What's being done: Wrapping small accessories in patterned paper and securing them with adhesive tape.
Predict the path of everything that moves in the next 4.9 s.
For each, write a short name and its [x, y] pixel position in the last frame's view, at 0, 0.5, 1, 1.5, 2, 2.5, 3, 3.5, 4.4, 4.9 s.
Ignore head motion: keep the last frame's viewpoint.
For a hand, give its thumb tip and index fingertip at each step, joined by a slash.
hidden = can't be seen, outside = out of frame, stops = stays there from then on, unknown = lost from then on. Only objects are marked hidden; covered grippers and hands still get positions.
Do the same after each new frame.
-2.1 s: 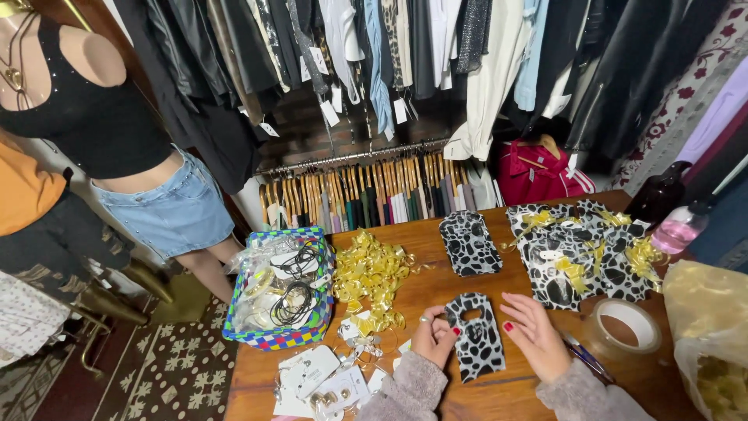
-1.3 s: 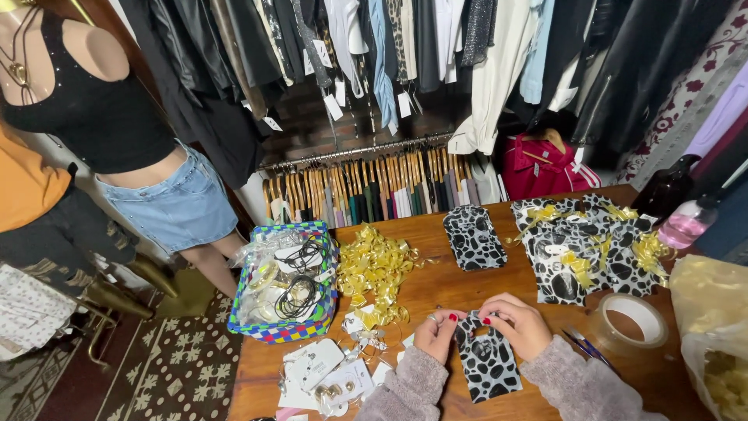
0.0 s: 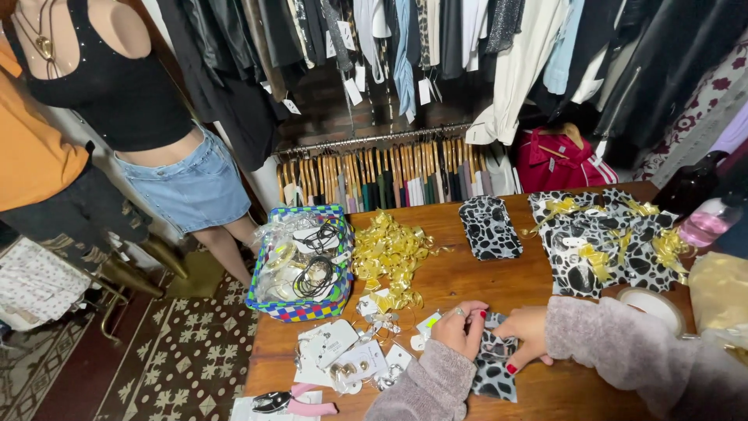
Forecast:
black-spotted patterned gift bag: [494, 359] [497, 320] [499, 328] [501, 335] [487, 313] [487, 315] [479, 314] [504, 330] [485, 361] [483, 340]
white jewelry card with neon sticker: [430, 325] [430, 325] [430, 325] [428, 297] [490, 278] [486, 297] hidden hidden [490, 331] hidden
left hand: [479, 312]/[485, 307] [511, 336]/[481, 280] [511, 341]/[498, 323] [512, 341]/[497, 310] [507, 327]/[467, 278] [502, 324]/[462, 278] [495, 321]/[459, 278] [486, 309]/[477, 288] [484, 314]/[474, 317] [481, 310]/[473, 316]
right hand: [509, 370]/[520, 347] [503, 327]/[478, 304] [444, 334]/[431, 319] [440, 304]/[426, 294] [504, 285]/[499, 265] [500, 300]/[481, 280] [486, 316]/[473, 295] [500, 294]/[499, 292] [500, 320]/[486, 313] [496, 324]/[486, 319]

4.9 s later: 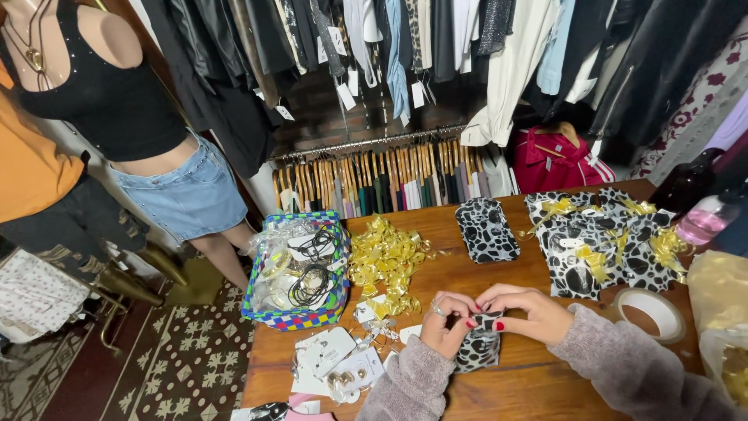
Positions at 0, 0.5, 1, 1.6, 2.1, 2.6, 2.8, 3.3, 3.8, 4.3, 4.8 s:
black-spotted patterned gift bag: [478, 343] [499, 328] [486, 328] [492, 326] [484, 316] stops
roll of adhesive tape: [646, 317] [646, 317] [646, 317] [621, 302] [509, 374] [503, 388] [500, 390] [512, 396] [514, 400] [504, 395] [507, 402]
blue thread snips: hidden hidden hidden [600, 345] [600, 345] [600, 345] [600, 345] [593, 344] [561, 357] [540, 390] [544, 375]
left hand: [476, 313]/[468, 319] [492, 330]/[487, 317] [459, 321]/[455, 305] [482, 315]/[489, 311] [495, 360]/[497, 367] [469, 365]/[487, 358] [481, 352]/[483, 345] [500, 356]/[510, 333] [508, 376]/[505, 365] [496, 363]/[491, 363] [499, 362]/[520, 364]
right hand: [491, 326]/[481, 321] [512, 286]/[512, 285] [536, 334]/[529, 304] [619, 329]/[625, 314] [510, 398]/[507, 381] [505, 394]/[501, 383] [503, 403]/[501, 393] [598, 361]/[599, 348] [545, 367]/[546, 362] [515, 404]/[524, 409] [544, 378]/[549, 400]

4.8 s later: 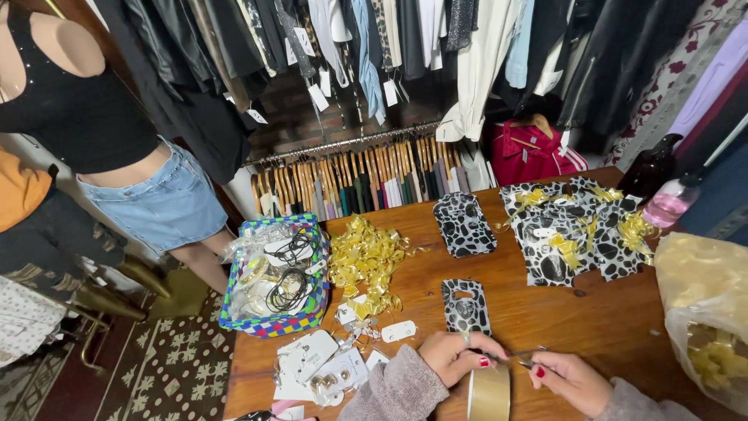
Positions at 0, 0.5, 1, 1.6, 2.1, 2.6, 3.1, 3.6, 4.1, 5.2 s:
roll of adhesive tape: [490, 393] [493, 394] [504, 394] [504, 393] [510, 397] [514, 398] [514, 397] [515, 392] [511, 370] [552, 318]
blue thread snips: [528, 364] [531, 365] [528, 350] [539, 351] [532, 358] [530, 356] [530, 356] [551, 357] [550, 345] [573, 338]
left hand: [484, 354]/[504, 355] [491, 355]/[508, 359] [491, 355]/[510, 354] [491, 356]/[510, 352] [500, 361]/[521, 357] [502, 364]/[523, 358] [503, 363]/[523, 351] [500, 353]/[517, 345] [482, 324]/[474, 287] [466, 310]/[456, 283]
right hand: [530, 366]/[536, 388] [524, 375]/[534, 390] [517, 362]/[534, 373] [537, 362]/[551, 378] [526, 372]/[542, 388] [522, 372]/[545, 381] [521, 371]/[544, 378] [528, 379]/[515, 359] [518, 366]/[548, 365] [552, 345]/[559, 334]

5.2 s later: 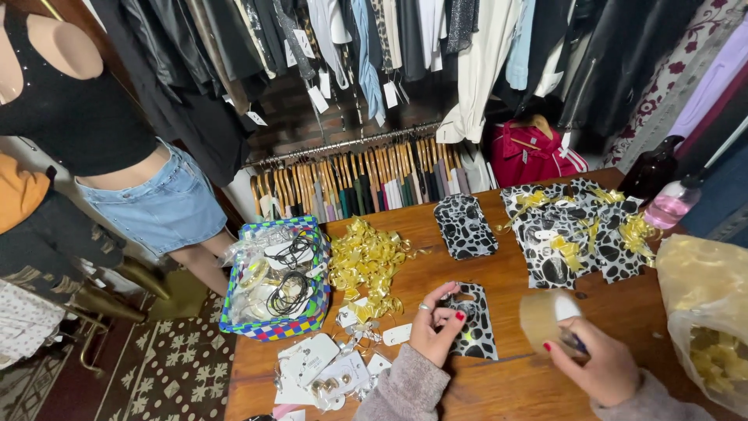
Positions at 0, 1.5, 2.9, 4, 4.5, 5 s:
roll of adhesive tape: [552, 322] [616, 308] stops
blue thread snips: [573, 341] [526, 312] [497, 300] [524, 305] [530, 301] [524, 304]
left hand: [465, 314]/[455, 287] [463, 316]/[479, 329] [479, 335]/[475, 320] [473, 327]/[463, 313] [357, 313]/[363, 290] [352, 287]/[352, 279]
right hand: [551, 348]/[559, 337] [497, 302]/[509, 316] [479, 325]/[474, 308] [489, 319]/[512, 324] [499, 318]/[522, 321] [498, 323]/[516, 325]

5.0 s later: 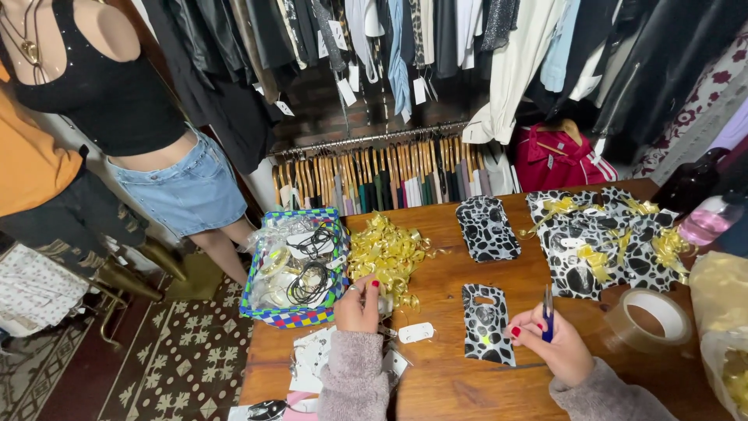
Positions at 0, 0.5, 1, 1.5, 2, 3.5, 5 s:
black-spotted patterned gift bag: [487, 324] [487, 324] [487, 324] [487, 324] [487, 324] [486, 331] [646, 264]
blue thread snips: [548, 313] [514, 311] [490, 344] [511, 317] [524, 305] [493, 293] [495, 254]
gold ribbon bow: [381, 295] [463, 316] [472, 311] [476, 302] [478, 313] [492, 322] [659, 260]
left hand: [373, 282]/[373, 275] [457, 313]/[456, 317] [463, 315]/[463, 316] [460, 317]/[480, 306] [472, 317]/[471, 314] [487, 355]/[497, 351] [484, 334]/[498, 327]
right hand: [519, 331]/[539, 334] [479, 314]/[505, 324] [473, 312]/[480, 320] [473, 324]/[487, 299] [482, 321]/[507, 323] [498, 317]/[495, 305] [497, 268]/[487, 254]

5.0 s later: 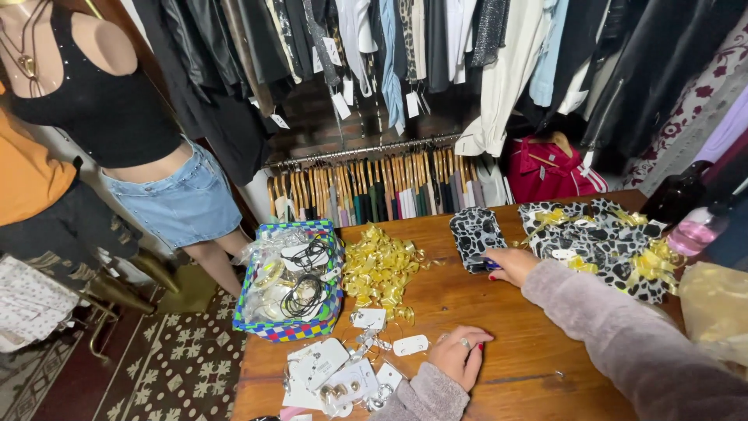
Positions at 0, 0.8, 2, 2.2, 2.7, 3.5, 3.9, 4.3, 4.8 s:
blue thread snips: [489, 263] [485, 244] [552, 330] [533, 381] [541, 391] stops
black-spotted patterned gift bag: [478, 237] [478, 239] [492, 323] [469, 375] [471, 386] [458, 354] [473, 357] [466, 326] [491, 319]
black-spotted patterned gift bag: hidden hidden [449, 284] [449, 284] [445, 284] [477, 251] stops
left hand: [479, 342]/[492, 336] [478, 342]/[492, 336] [476, 314]/[463, 294] [462, 360]/[450, 330] [463, 370]/[464, 349] [451, 346]/[442, 320] [457, 344]/[454, 329] [477, 354]/[458, 311] [520, 357]/[483, 285]
right hand: [491, 277]/[481, 263] [486, 253]/[489, 253] [520, 333]/[518, 325] [534, 393]/[544, 389] [459, 277]/[481, 259] [463, 309]/[451, 301] [466, 331]/[463, 329] [483, 329]/[478, 323] [488, 316]/[498, 321]

